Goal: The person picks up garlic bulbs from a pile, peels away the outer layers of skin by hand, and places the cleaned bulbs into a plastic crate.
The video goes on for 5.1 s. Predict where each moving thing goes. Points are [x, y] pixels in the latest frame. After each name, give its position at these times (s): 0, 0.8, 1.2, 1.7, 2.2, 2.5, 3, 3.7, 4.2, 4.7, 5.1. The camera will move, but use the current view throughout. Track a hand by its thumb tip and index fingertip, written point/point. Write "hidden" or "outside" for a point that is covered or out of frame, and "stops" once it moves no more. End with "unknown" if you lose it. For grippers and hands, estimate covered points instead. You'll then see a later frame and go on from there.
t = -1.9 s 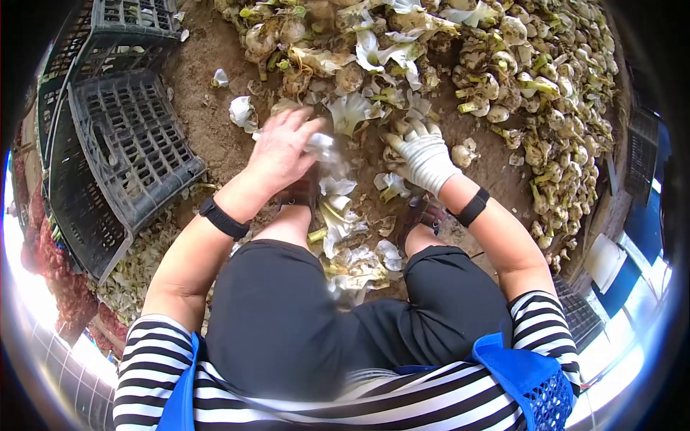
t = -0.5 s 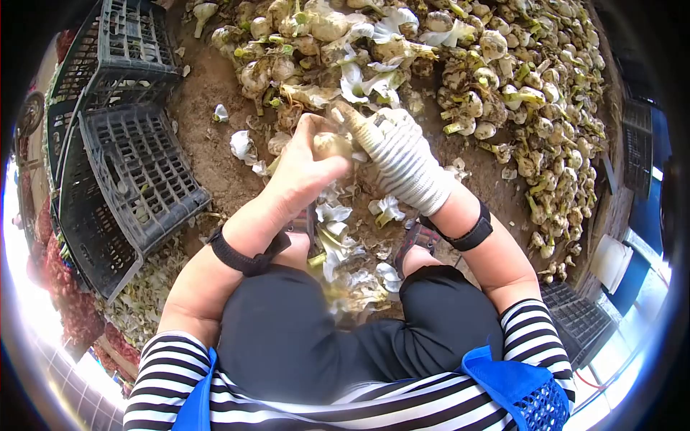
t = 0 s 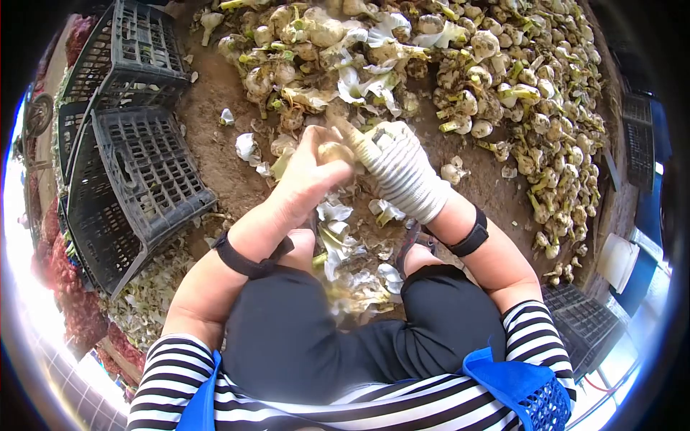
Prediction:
garlic bulb: [335, 153] [390, 71] [380, 90] [403, 119] [388, 110] [399, 109] hidden hidden hidden hidden hidden
garlic bulb: hidden hidden hidden hidden hidden hidden hidden [361, 124] [359, 127] [356, 109] [355, 103]
left hand: [347, 168]/[341, 139] [377, 68]/[380, 61] [380, 86]/[364, 69] [383, 124]/[385, 92] [364, 114]/[361, 86] [368, 129]/[370, 100] [46, 134]/[87, 35] [380, 151]/[371, 100] [374, 154]/[367, 102] [348, 100]/[371, 114] [317, 85]/[369, 98]
right hand: [363, 159]/[338, 121] [433, 57]/[402, 53] [414, 83]/[415, 78] [405, 103]/[409, 103] [395, 124]/[405, 94] [411, 90]/[424, 88] [394, 169]/[384, 150] [428, 83]/[431, 57] [386, 138]/[368, 94] [382, 110]/[385, 59] [387, 85]/[372, 90]

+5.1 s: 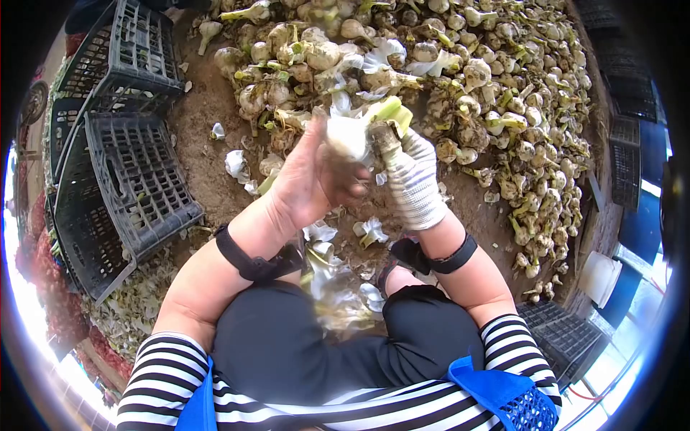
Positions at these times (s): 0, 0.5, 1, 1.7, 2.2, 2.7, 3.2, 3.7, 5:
garlic bulb: [348, 137] [351, 159] [320, 116] [35, 145] hidden hidden hidden hidden hidden
garlic bulb: hidden hidden hidden hidden [371, 157] [341, 168] [346, 171] [347, 142] [362, 160]
left hand: [313, 117]/[363, 132] [343, 162]/[348, 140] [281, 112]/[296, 105] [67, 122]/[115, 49] [355, 156]/[357, 136] [354, 194]/[347, 140] [357, 194]/[354, 140] [353, 144]/[345, 127] [341, 163]/[343, 144]
right hand: [381, 122]/[366, 124] [375, 139]/[367, 133] [370, 153]/[375, 122] [428, 148]/[439, 138] [392, 168]/[390, 152] [362, 149]/[361, 108] [365, 174]/[350, 135] [388, 135]/[388, 104] [387, 139]/[386, 124]

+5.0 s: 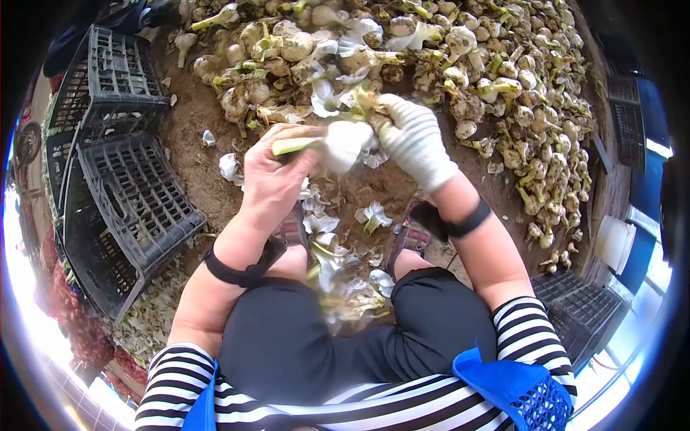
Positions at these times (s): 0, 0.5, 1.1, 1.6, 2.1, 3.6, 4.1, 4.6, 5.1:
garlic bulb: [345, 145] [326, 140] [328, 139] [299, 107] [44, 173] hidden hidden hidden hidden
garlic bulb: hidden hidden hidden hidden hidden [324, 158] [327, 132] [332, 125] [297, 117]
left hand: [320, 151]/[320, 132] [310, 156]/[323, 140] [311, 157]/[314, 144] [267, 121]/[277, 114] [87, 173]/[106, 107] [339, 177]/[326, 130] [347, 148]/[321, 109] [330, 145]/[318, 112] [265, 119]/[280, 106]
right hand: [370, 120]/[367, 105] [343, 146]/[353, 135] [352, 127]/[362, 123] [348, 124]/[359, 85] [446, 94]/[444, 94] [349, 165]/[319, 130] [351, 102]/[339, 90] [363, 106]/[353, 104] [369, 124]/[367, 95]

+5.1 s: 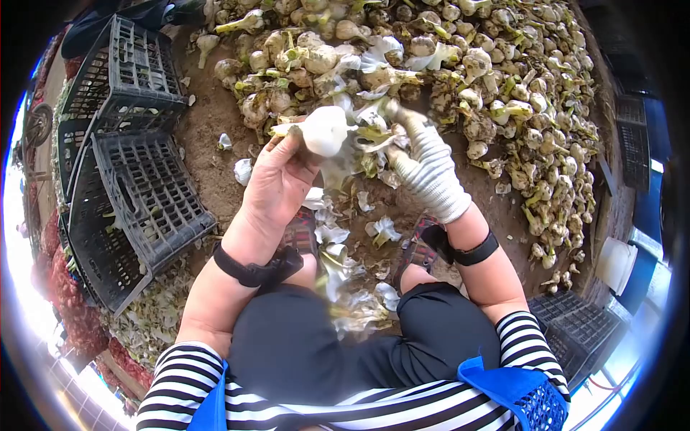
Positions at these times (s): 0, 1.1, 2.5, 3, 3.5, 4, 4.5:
garlic bulb: hidden [365, 157] [339, 148] [342, 151] [355, 166] [338, 150] [343, 150]
left hand: [293, 130]/[307, 118] [359, 182]/[341, 136] [348, 160]/[337, 134] [344, 155]/[338, 132] [333, 169]/[333, 153] [331, 173]/[349, 159] [327, 173]/[349, 164]
right hand: [390, 142]/[390, 114] [380, 140]/[375, 142] [374, 137]/[371, 117] [370, 138]/[371, 130] [387, 140]/[388, 128] [357, 163]/[364, 147] [355, 163]/[367, 149]

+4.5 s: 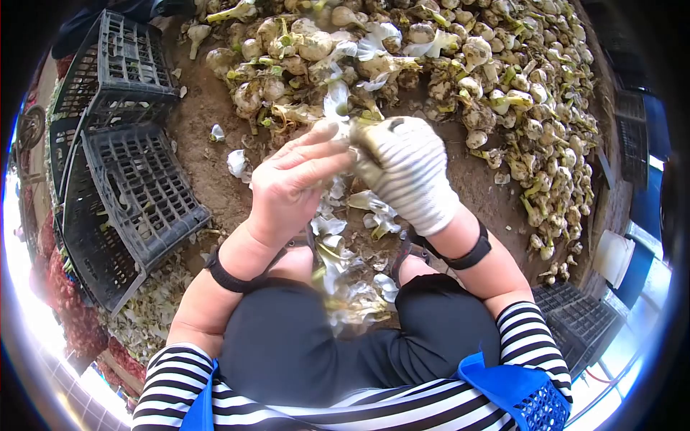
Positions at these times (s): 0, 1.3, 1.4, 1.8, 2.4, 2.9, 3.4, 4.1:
garlic bulb: [341, 138] [304, 129] [311, 143] [293, 167] [286, 174] [291, 174] [279, 166] hidden
left hand: [324, 163]/[348, 153] [268, 123]/[282, 122] [285, 123]/[296, 125] [277, 126]/[290, 127] [258, 128]/[277, 125] [256, 132]/[279, 125] [243, 128]/[261, 121] [308, 167]/[300, 127]
right hand: [353, 152]/[367, 137] [330, 153]/[336, 95] [314, 171]/[318, 114] [318, 193]/[314, 185] [311, 205]/[308, 196] [314, 209]/[314, 198] [328, 219]/[323, 206] [359, 247]/[350, 223]

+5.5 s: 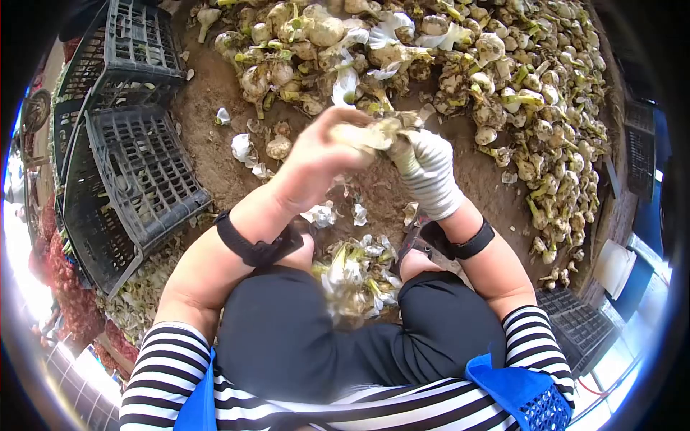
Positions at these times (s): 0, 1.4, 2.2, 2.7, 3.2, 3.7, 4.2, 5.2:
garlic bulb: [358, 139] [357, 139] [359, 47] [316, 68] [318, 98] [280, 110] [53, 202] hidden
left hand: [353, 155]/[363, 115] [369, 135]/[361, 128] [332, 39]/[356, 26] [352, 69]/[331, 39] [286, 84]/[329, 62] [252, 72]/[304, 58] [155, 115]/[191, 92] [273, 58]/[245, 55]
right hand: [388, 140]/[383, 139] [377, 153]/[368, 100] [397, 9]/[372, 6] [392, 41]/[378, 31] [402, 31]/[378, 25] [306, 113]/[312, 67] [321, 161]/[302, 142] [386, 113]/[382, 100]

